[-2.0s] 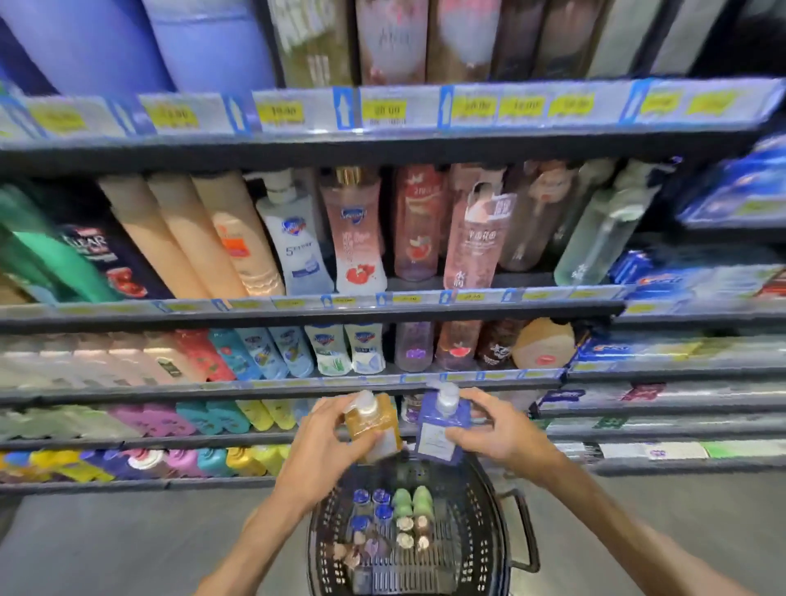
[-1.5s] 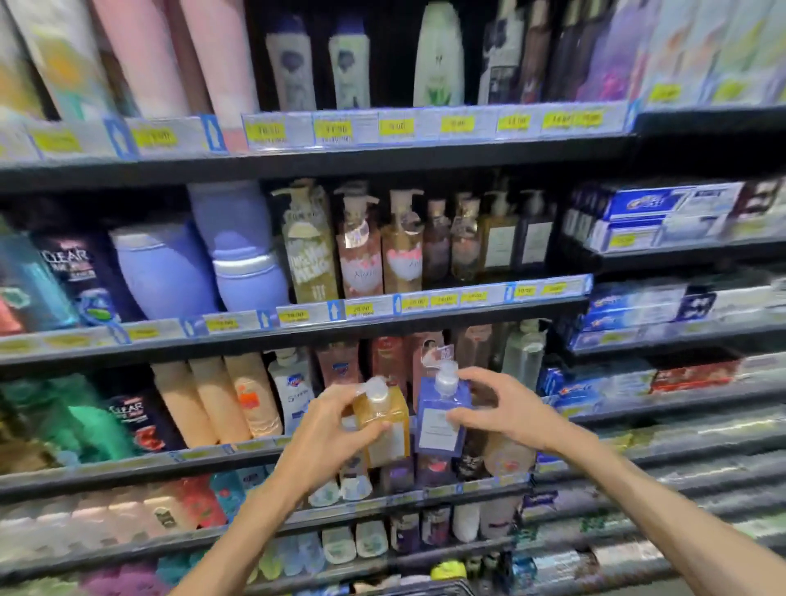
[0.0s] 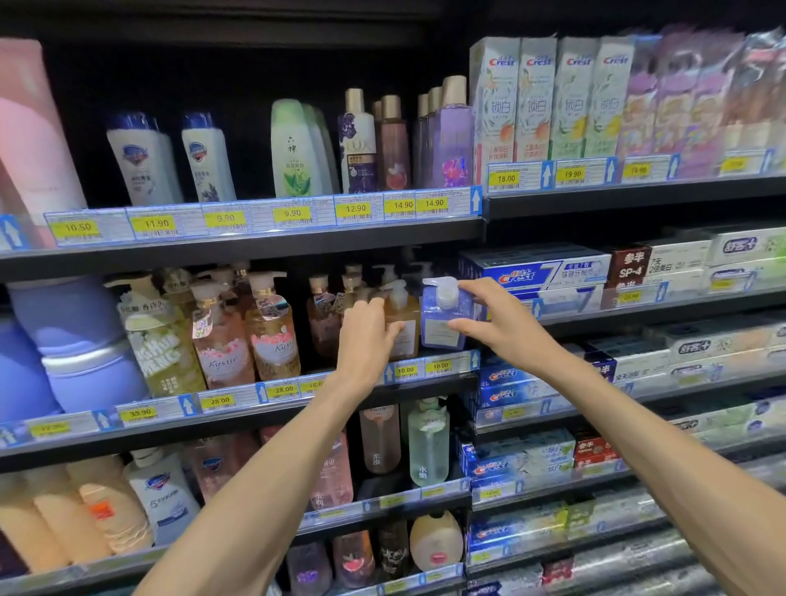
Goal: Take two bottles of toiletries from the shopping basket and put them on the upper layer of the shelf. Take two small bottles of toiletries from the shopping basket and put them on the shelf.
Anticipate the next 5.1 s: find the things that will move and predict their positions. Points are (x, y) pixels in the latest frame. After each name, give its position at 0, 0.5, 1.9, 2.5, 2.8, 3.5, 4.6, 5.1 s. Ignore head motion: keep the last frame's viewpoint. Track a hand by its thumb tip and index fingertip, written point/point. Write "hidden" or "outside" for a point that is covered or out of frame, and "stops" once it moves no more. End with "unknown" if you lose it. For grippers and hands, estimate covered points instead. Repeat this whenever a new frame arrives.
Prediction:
amber square pump bottle: (400, 324) (396, 323) (380, 328) hidden hidden hidden hidden hidden
left hand: (401, 320)/(383, 319) (382, 322)/(378, 320) (335, 403)/(337, 377) outside outside outside outside outside
right hand: (451, 321)/(453, 285) (440, 326)/(438, 305) (402, 378)/(398, 332) outside outside outside outside outside

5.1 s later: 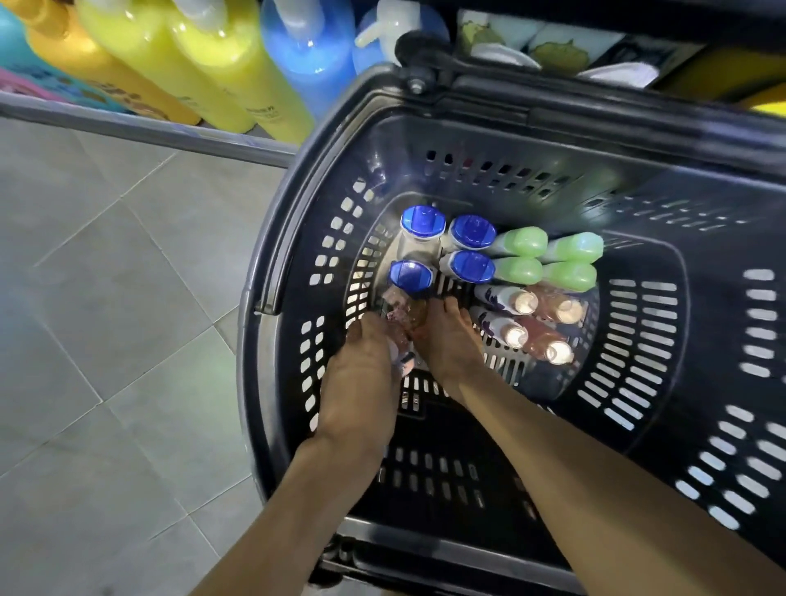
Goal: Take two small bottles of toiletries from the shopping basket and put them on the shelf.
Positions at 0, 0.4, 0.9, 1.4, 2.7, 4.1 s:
small pink bottle with round tag: (395, 350) (384, 426) hidden hidden hidden hidden
small peach bottle with round tag: (407, 311) (423, 330) hidden hidden hidden hidden
left hand: (391, 353)/(381, 326) (429, 419)/(383, 402) unknown
right hand: (420, 335)/(426, 308) (412, 369)/(426, 331) unknown

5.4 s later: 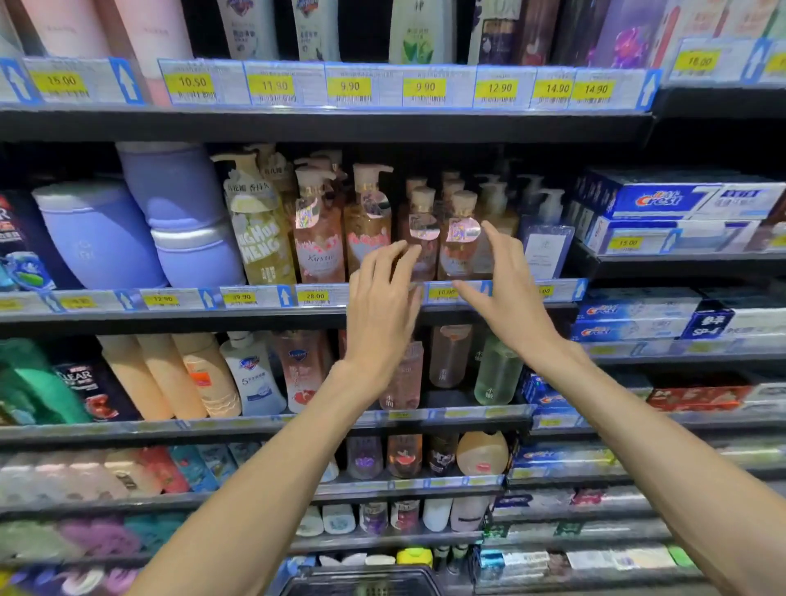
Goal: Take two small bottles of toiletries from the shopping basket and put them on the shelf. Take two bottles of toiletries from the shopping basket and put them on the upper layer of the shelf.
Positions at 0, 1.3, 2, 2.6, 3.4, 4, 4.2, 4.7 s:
white and purple LUX bottle: outside outside outside outside outside (327, 557) (322, 521) (350, 394)
pink LUX bottle: outside outside outside outside outside (376, 549) (381, 510) (416, 378)
left hand: (413, 287)/(411, 249) outside outside outside outside (339, 568)/(334, 545) (332, 526)/(328, 498) (356, 377)/(357, 349)
right hand: (456, 281)/(486, 223) outside outside outside outside (369, 560)/(384, 542) (381, 522)/(387, 500) (405, 372)/(418, 344)

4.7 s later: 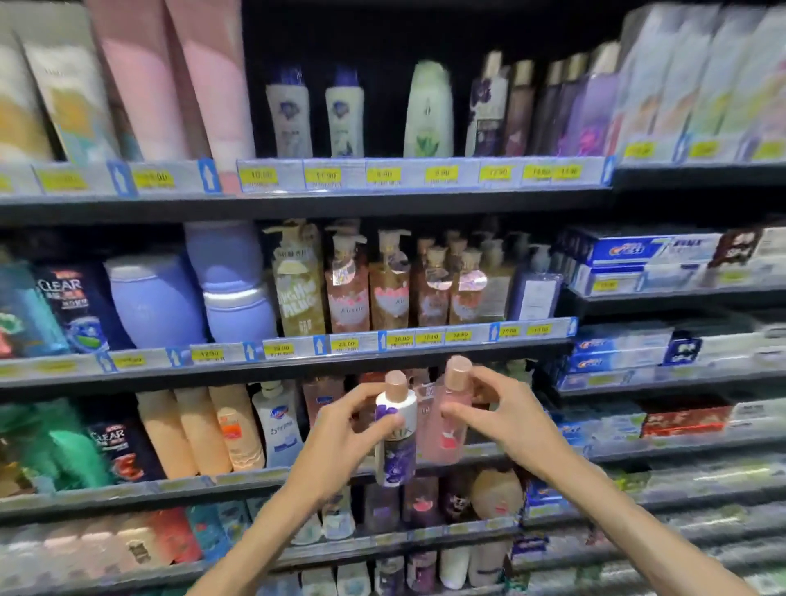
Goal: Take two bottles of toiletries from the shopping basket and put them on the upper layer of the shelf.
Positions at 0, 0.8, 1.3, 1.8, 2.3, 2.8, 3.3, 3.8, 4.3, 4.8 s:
white and purple LUX bottle: (395, 430) (489, 128) (494, 88) (502, 115) (489, 116) stops
pink LUX bottle: (451, 412) (560, 125) (562, 72) (550, 106) (530, 115) (525, 114) (524, 113) (530, 110) stops
left hand: (401, 414)/(398, 389) (503, 82)/(502, 73) (510, 47)/(503, 36) (518, 87)/(498, 75) (488, 91)/(479, 77) (494, 101)/(483, 97) (497, 111)/(483, 92) (486, 141)/(484, 88) (365, 327)/(354, 281) (306, 536)/(302, 494)
right hand: (442, 407)/(448, 382) (568, 103)/(569, 84) (562, 38)/(572, 22) (545, 88)/(554, 68) (529, 94)/(541, 83) (525, 118)/(543, 86) (522, 125)/(543, 75) (507, 134)/(527, 70) (411, 313)/(406, 251) (349, 526)/(339, 472)

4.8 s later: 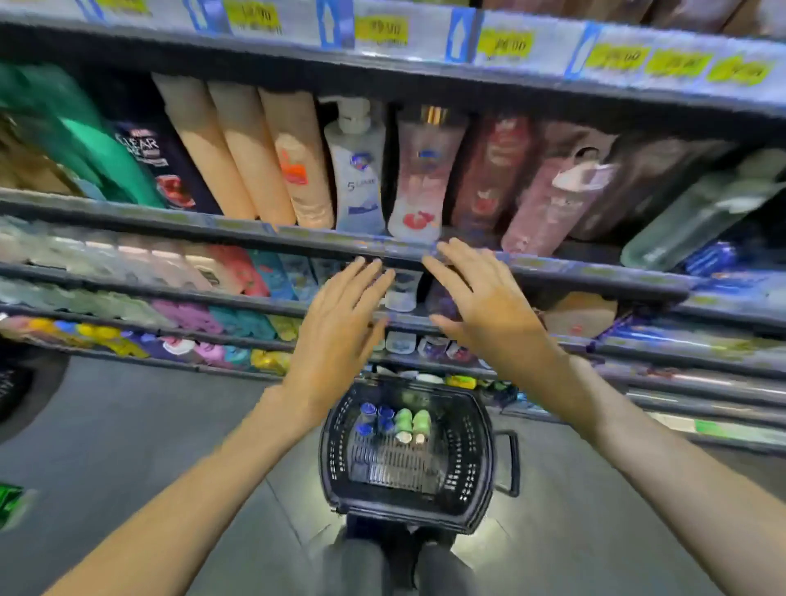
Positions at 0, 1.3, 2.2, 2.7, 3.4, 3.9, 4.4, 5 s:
white and purple LUX bottle: (403, 439) (403, 439) (390, 445) (390, 429) (443, 355) (597, 233) hidden hidden
pink LUX bottle: (420, 440) (420, 440) (413, 439) (420, 427) (496, 356) (715, 232) hidden hidden
left hand: (385, 315)/(385, 270) (392, 453)/(403, 433) (389, 456)/(391, 444) (394, 436)/(391, 424) (453, 365)/(449, 344) (621, 213)/(636, 164) unknown
right hand: (434, 317)/(434, 257) (420, 460)/(425, 437) (412, 447)/(419, 433) (417, 438)/(422, 425) (496, 361)/(501, 347) (720, 231)/(732, 183) unknown

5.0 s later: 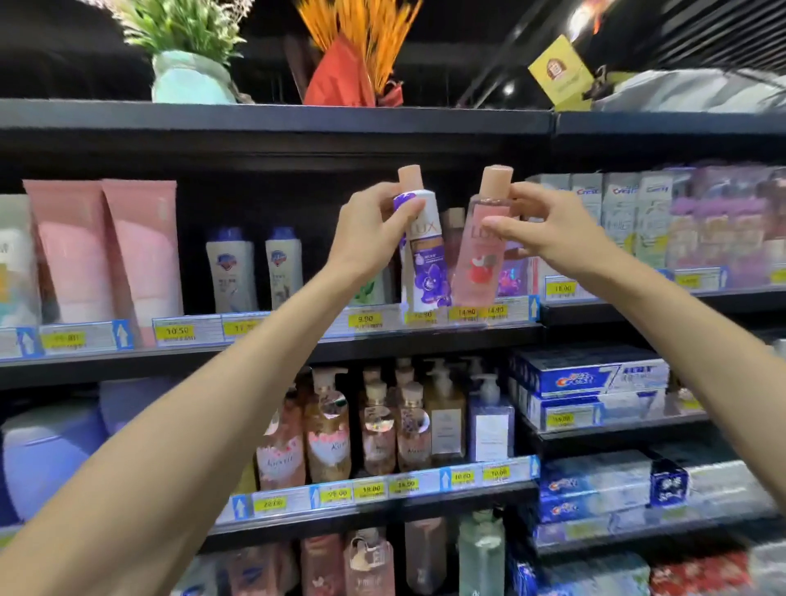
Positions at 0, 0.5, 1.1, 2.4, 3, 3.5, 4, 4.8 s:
white and purple LUX bottle: (421, 241) (429, 252) (427, 255) (424, 255) (422, 255) (421, 256) (413, 258) hidden
pink LUX bottle: (483, 240) (482, 229) (467, 254) (466, 254) (465, 253) (465, 254) (455, 248) hidden
left hand: (417, 198)/(414, 197) (431, 225)/(422, 228) (427, 229)/(414, 213) (429, 257)/(410, 219) (427, 260)/(409, 224) (425, 265)/(403, 218) (383, 308)/(369, 261) outside
right hand: (485, 220)/(482, 197) (488, 210)/(486, 189) (461, 245)/(467, 219) (460, 247)/(478, 213) (454, 256)/(474, 215) (457, 260)/(477, 211) (429, 311)/(437, 236) outside

